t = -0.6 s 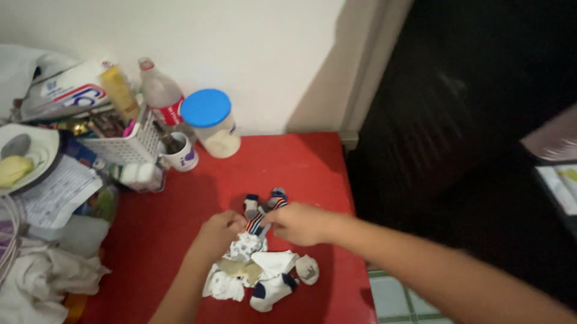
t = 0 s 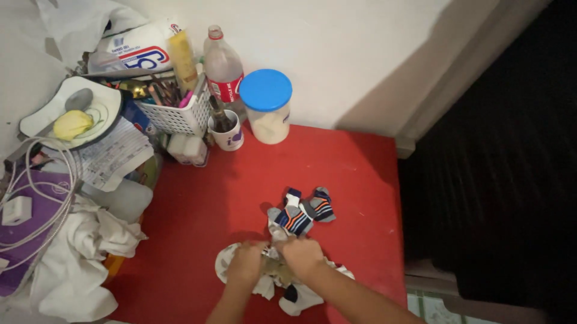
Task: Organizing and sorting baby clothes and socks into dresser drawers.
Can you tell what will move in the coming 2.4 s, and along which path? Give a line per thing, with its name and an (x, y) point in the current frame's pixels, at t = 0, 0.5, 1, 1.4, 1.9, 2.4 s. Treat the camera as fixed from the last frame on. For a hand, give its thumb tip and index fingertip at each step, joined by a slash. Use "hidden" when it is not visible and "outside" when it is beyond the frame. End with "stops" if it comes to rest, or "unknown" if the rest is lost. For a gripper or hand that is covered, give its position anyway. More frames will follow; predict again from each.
white baby mitten with orange print: (229, 259) (265, 222) (258, 229) (267, 236) (285, 221) (272, 218)
white patterned baby mitten: (275, 245) (285, 246) (278, 236) (279, 246) (289, 257) (273, 268)
left hand: (260, 254)/(266, 245) (260, 229)/(261, 230) (261, 232)/(263, 236) (270, 242)/(271, 246) (293, 236)/(288, 228) (271, 233)/(271, 231)
right hand: (286, 255)/(280, 247) (289, 224)/(286, 220) (292, 227)/(294, 225) (284, 236)/(290, 235) (301, 210)/(292, 215) (316, 198)/(311, 206)

